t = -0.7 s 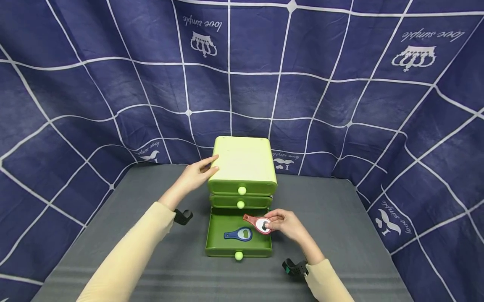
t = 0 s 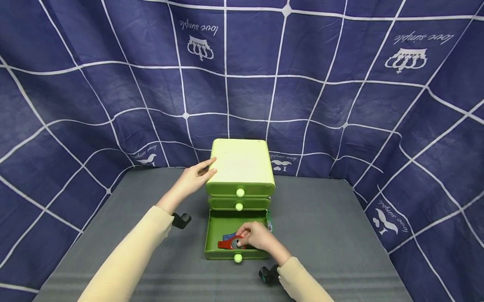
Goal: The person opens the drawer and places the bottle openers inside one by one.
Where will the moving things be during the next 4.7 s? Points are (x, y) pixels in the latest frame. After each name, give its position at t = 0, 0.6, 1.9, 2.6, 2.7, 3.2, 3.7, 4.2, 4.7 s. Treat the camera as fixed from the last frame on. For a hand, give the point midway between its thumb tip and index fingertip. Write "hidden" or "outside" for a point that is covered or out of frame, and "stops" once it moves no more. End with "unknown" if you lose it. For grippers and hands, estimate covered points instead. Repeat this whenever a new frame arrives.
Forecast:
green bottle opener: (269, 221) hidden (270, 221) (273, 225) (276, 226) (268, 227) (239, 237) (234, 238) (233, 233)
right hand: (234, 245) (263, 220) (270, 229) (279, 229) (281, 228) (272, 227) (242, 235) (237, 234) (242, 246)

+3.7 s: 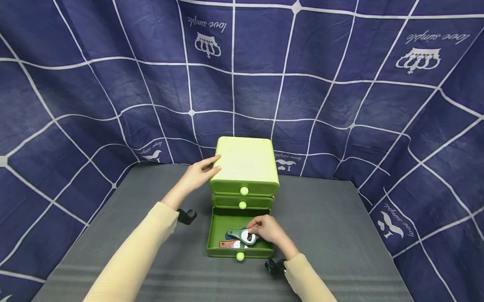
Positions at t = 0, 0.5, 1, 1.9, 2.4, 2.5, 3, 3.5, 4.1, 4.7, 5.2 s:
green drawer with round knob: (240, 236) (240, 236) (240, 236) (240, 236) (240, 230) (240, 228) (241, 217) stops
right hand: (245, 233) (240, 232) (246, 245) (232, 262) (233, 253) (233, 248) (235, 227) (236, 220) (235, 219) (236, 223) (258, 215)

